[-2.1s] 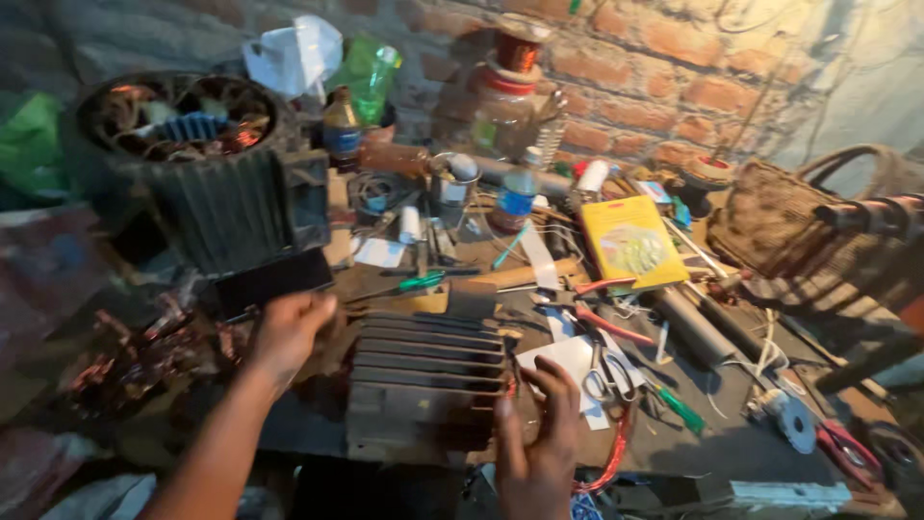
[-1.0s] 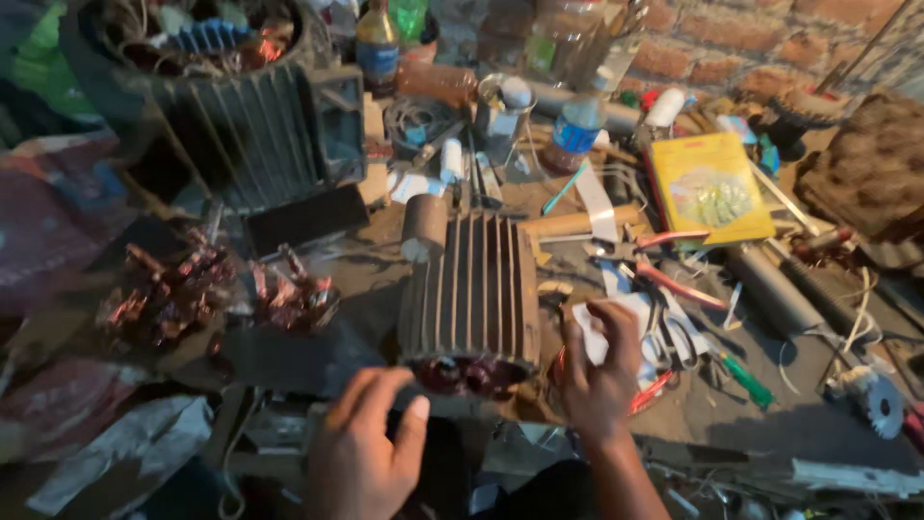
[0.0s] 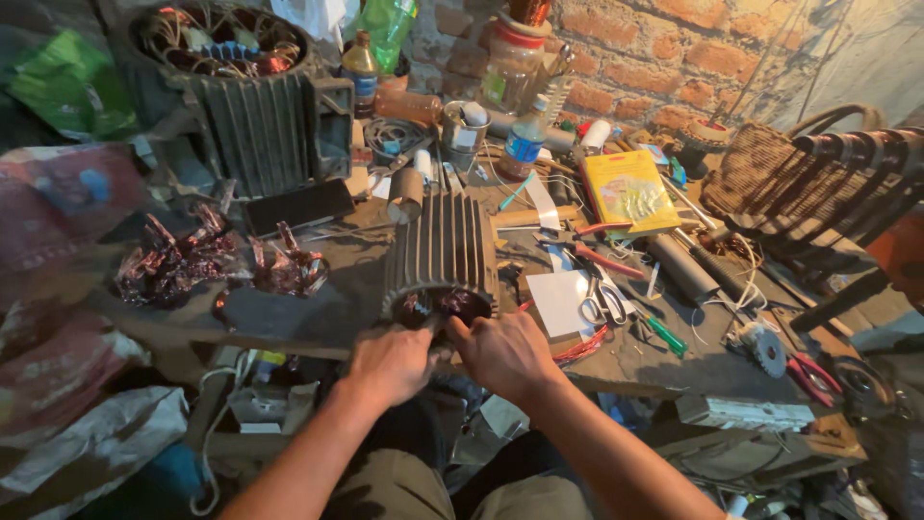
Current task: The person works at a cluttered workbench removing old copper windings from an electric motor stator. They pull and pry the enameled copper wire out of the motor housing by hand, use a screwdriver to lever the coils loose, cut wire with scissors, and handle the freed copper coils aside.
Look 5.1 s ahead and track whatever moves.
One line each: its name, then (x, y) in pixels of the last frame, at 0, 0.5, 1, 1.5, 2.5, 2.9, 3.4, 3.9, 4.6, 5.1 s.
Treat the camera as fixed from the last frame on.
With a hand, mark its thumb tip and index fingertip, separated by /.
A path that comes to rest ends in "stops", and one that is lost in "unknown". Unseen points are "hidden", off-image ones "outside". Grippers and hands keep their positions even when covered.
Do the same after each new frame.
large metal scissors: (599, 295) (599, 295) (599, 295) (599, 295) (599, 295) (597, 295) (603, 284) (639, 303) (532, 463) (507, 440)
left hand: (434, 355)/(422, 348) (429, 343)/(437, 324) (432, 350)/(437, 341) (419, 354)/(417, 339) (418, 371)/(412, 362) (418, 365)/(420, 359) (430, 367)/(426, 359) (430, 363)/(433, 360) (418, 362)/(423, 356) (416, 362)/(422, 355)
right hand: (462, 346)/(461, 328) (447, 355)/(449, 343) (460, 352)/(460, 344) (456, 357)/(462, 346) (454, 379)/(453, 347) (583, 312)/(597, 297) (601, 307)/(617, 313) (641, 322)/(665, 335) (574, 515)/(571, 499) (536, 500)/(537, 491)

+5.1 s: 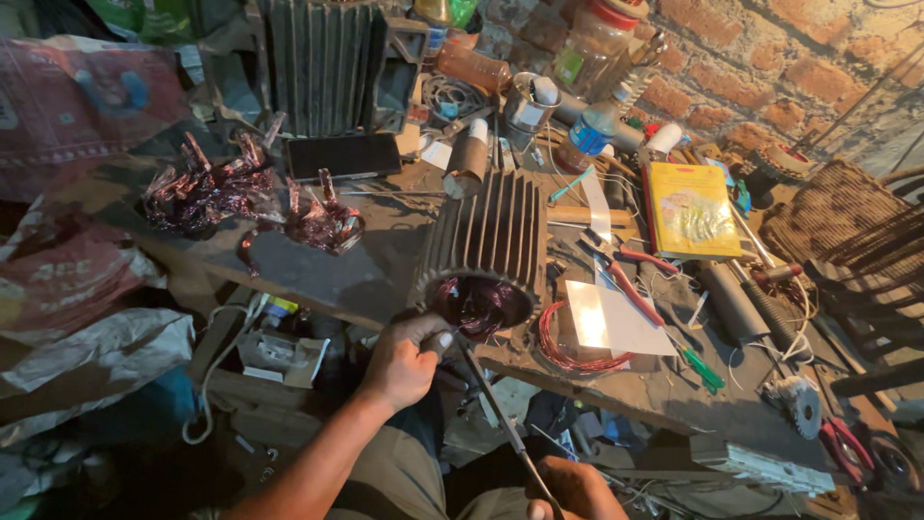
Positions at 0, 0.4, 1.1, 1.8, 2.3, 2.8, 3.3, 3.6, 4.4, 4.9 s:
large metal scissors: (514, 438) (513, 434) (569, 473) (722, 360) stops
left hand: (438, 339)/(446, 333) (428, 346)/(436, 341) (293, 387)/(247, 311) (418, 349)/(411, 310) (432, 335)/(426, 338) (436, 329)/(430, 336) (443, 344)/(444, 309) (459, 338)/(455, 355) (443, 316)/(439, 356) (447, 318)/(448, 362)
right hand: (532, 505)/(533, 494) (525, 501)/(537, 500) outside/(601, 479) (692, 368)/(710, 358) (471, 371)/(481, 328) (480, 347)/(492, 337) (476, 346)/(488, 337) (474, 350)/(483, 334) (447, 361)/(447, 354) (443, 356)/(442, 349)

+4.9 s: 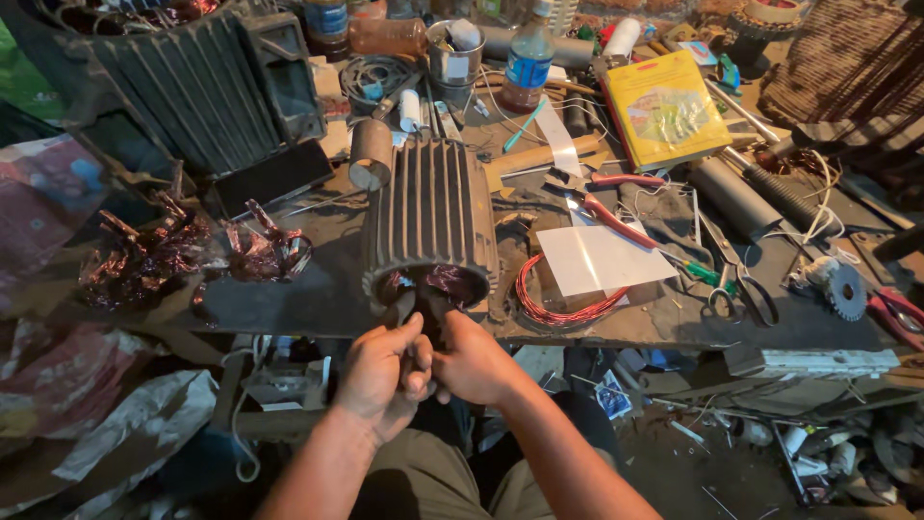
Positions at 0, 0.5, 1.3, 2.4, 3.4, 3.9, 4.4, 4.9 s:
left hand: (409, 312)/(419, 357) (410, 318)/(422, 365) (413, 331)/(413, 383) (421, 321)/(410, 378) (428, 339)/(411, 302) (422, 328)/(416, 352) (399, 319)/(397, 367) (403, 317)/(398, 371)
right hand: (419, 350)/(418, 343) (422, 355)/(425, 352) (416, 372)/(414, 334) (418, 371)/(422, 344) (427, 357)/(443, 352) (425, 359)/(440, 338) (415, 364)/(415, 334) (411, 362)/(414, 335)

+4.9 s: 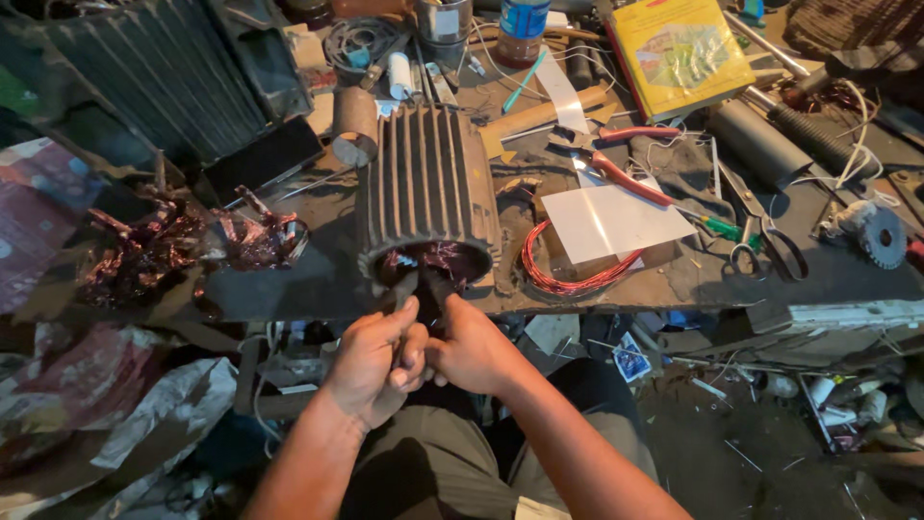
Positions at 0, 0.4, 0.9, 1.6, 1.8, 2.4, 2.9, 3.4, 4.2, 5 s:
long green-handled screwdriver: (699, 218) (699, 218) (699, 218) (699, 218) (699, 218) (702, 197) (784, 108) (605, 357) (529, 372) (501, 382)
left hand: (405, 296)/(404, 351) (411, 304)/(402, 359) (411, 296)/(405, 346) (404, 336)/(387, 335) (401, 331)/(384, 333) (408, 323)/(396, 328) (414, 321)/(399, 324) (429, 316)/(412, 299) (414, 302)/(421, 302) (417, 302)/(427, 308)
right hand: (419, 341)/(420, 313) (418, 345)/(418, 318) (433, 335)/(451, 319) (432, 334)/(453, 314) (469, 341)/(466, 290) (719, 226)/(717, 213) (765, 158)/(794, 146) (698, 436)/(709, 392) (571, 423)/(571, 396) (529, 440)/(518, 396)

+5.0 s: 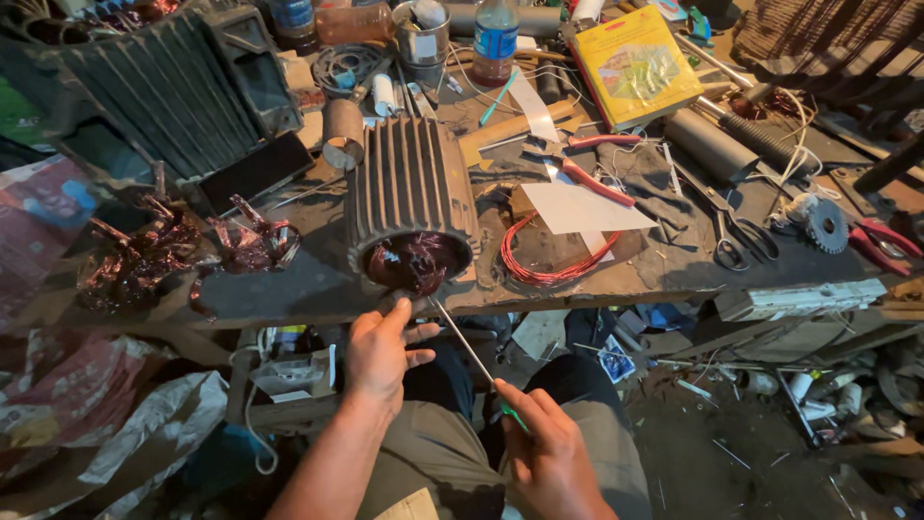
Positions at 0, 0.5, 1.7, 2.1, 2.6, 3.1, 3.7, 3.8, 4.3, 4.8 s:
long green-handled screwdriver: (484, 371) (478, 370) (483, 361) (477, 359) (470, 358) (468, 370) (460, 360) (456, 357) (451, 356) (464, 359)
left hand: (403, 300)/(412, 305) (390, 291)/(402, 297) (399, 301)/(415, 301) (398, 295)/(393, 271) (393, 316)/(390, 316) (386, 300)/(380, 305) (391, 300)/(386, 306) stops
right hand: (511, 424)/(499, 382) (501, 428)/(490, 383) (507, 416)/(497, 368) (501, 419)/(489, 364) (493, 426)/(480, 367) (485, 423)/(471, 360) (474, 415)/(465, 349) (473, 418)/(465, 350) (468, 414)/(458, 347) (482, 419)/(472, 354)

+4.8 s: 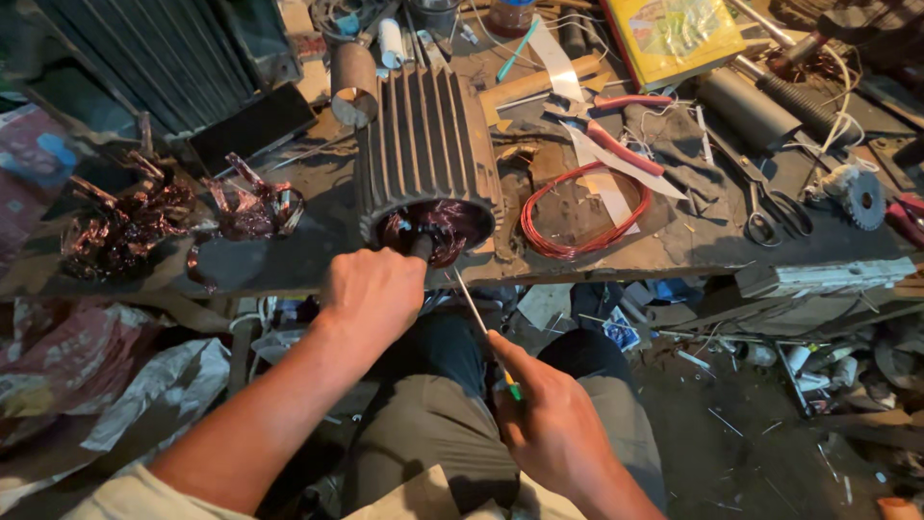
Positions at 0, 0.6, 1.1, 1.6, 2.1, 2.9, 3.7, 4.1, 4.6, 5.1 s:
long green-handled screwdriver: (488, 338) (491, 332) (448, 336) (433, 327) (424, 309) (430, 304) (429, 319) (430, 314) (427, 317) (425, 303)
left hand: (407, 274)/(400, 281) (401, 280)/(399, 280) (400, 282)/(397, 282) (404, 280)/(394, 284) (407, 277)/(392, 280) (405, 270)/(400, 279) (403, 270)/(398, 277) (418, 265)/(411, 274) (413, 253)/(407, 269) (409, 257)/(402, 268)
right hand: (500, 398)/(491, 330) (505, 390)/(494, 328) (449, 399)/(452, 331) (420, 380)/(434, 310) (417, 325)/(420, 285) (414, 333)/(433, 287) (428, 311)/(439, 286) (453, 277)/(454, 253) (461, 266)/(457, 250) (421, 322)/(429, 303)

